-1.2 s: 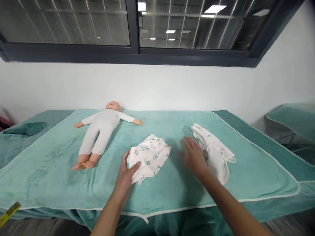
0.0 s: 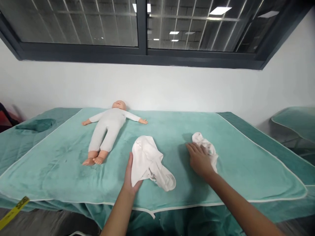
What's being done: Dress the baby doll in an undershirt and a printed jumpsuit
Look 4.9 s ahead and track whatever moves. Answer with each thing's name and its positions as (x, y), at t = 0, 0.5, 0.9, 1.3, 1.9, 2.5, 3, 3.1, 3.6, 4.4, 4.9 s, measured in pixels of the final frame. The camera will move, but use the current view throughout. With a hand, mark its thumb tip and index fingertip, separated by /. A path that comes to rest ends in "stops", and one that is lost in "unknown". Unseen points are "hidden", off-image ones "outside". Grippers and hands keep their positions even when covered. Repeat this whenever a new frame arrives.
white open-front baby shirt: (149, 163) (155, 163) (161, 163) (170, 161) (175, 152) (160, 165) (179, 165) (179, 165) (177, 171) (170, 164) (163, 158)
crumpled white garment with teal print: (207, 148) (224, 149) (237, 157) stops
right hand: (194, 154)/(187, 146) (203, 150)/(200, 144) (162, 152)/(159, 145) (176, 146)/(172, 147) (185, 142)/(184, 139) (159, 164)/(156, 168) unknown

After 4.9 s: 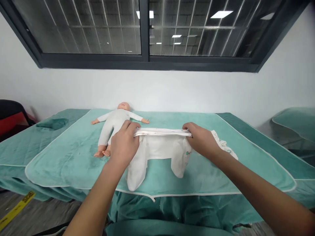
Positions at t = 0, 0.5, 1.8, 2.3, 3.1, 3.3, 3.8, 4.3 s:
white open-front baby shirt: (160, 147) (168, 150) (162, 145) (161, 146) (161, 146) (162, 146) (164, 145) (166, 139)
left hand: (134, 134)/(140, 128) (138, 128)/(137, 125) (157, 132)/(151, 129) (156, 138)/(150, 134) (153, 146)/(153, 142) (152, 149)/(156, 146) (153, 151)/(156, 151) (146, 149)/(150, 148)
right hand: (191, 135)/(185, 132) (194, 130)/(187, 128) (165, 132)/(168, 130) (161, 138)/(163, 131) (152, 138)/(150, 133) (148, 136)/(147, 133) (146, 133)/(145, 132) (149, 149)/(145, 144)

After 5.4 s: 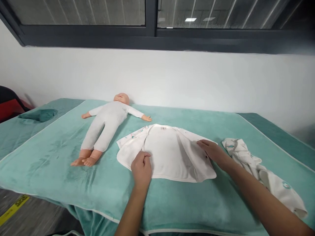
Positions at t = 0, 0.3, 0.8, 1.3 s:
left hand: (145, 158)/(150, 158) (145, 158)/(151, 158) (154, 161)/(159, 162) (151, 161)/(157, 162)
right hand: (199, 142)/(197, 145) (210, 143)/(215, 144) (213, 131)/(214, 128) (189, 136)/(189, 131)

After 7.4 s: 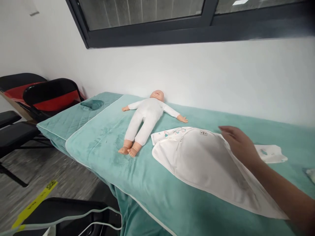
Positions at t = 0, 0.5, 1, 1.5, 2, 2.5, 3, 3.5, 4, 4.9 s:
baby doll: (149, 112) (149, 112) (145, 111) (209, 128) (208, 143) (206, 147) (210, 150) (230, 150) (231, 155) (230, 160)
white open-front baby shirt: (209, 164) (209, 164) (209, 164) (209, 164) (209, 164) (209, 164) (183, 164) (191, 158) (192, 161) (191, 162)

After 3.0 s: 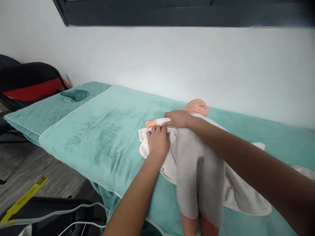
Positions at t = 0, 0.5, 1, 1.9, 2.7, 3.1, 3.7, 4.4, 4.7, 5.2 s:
baby doll: (199, 147) (218, 149) (219, 154) (218, 159) (215, 151) (208, 153) (221, 159) (198, 141) (196, 141) (193, 152)
white open-front baby shirt: (171, 161) (180, 156) (179, 159) (179, 160) (176, 159) (172, 154) (187, 160) (184, 137) (183, 137) hidden
left hand: (168, 133)/(166, 130) (159, 126)/(160, 126) (159, 126)/(154, 127) (177, 127)/(176, 124) (189, 120)/(187, 127) (211, 120)/(209, 126) (215, 142)/(218, 133) (235, 147)/(239, 142) (229, 142)/(231, 141) (220, 131)/(227, 134)
right hand: (163, 124)/(166, 121) (178, 126)/(180, 126) (178, 131)/(182, 132) (184, 126)/(184, 124) (240, 142)/(239, 133) (235, 147)/(230, 132) (241, 151)/(235, 146) (221, 160)/(212, 153) (220, 158)/(208, 148) unknown

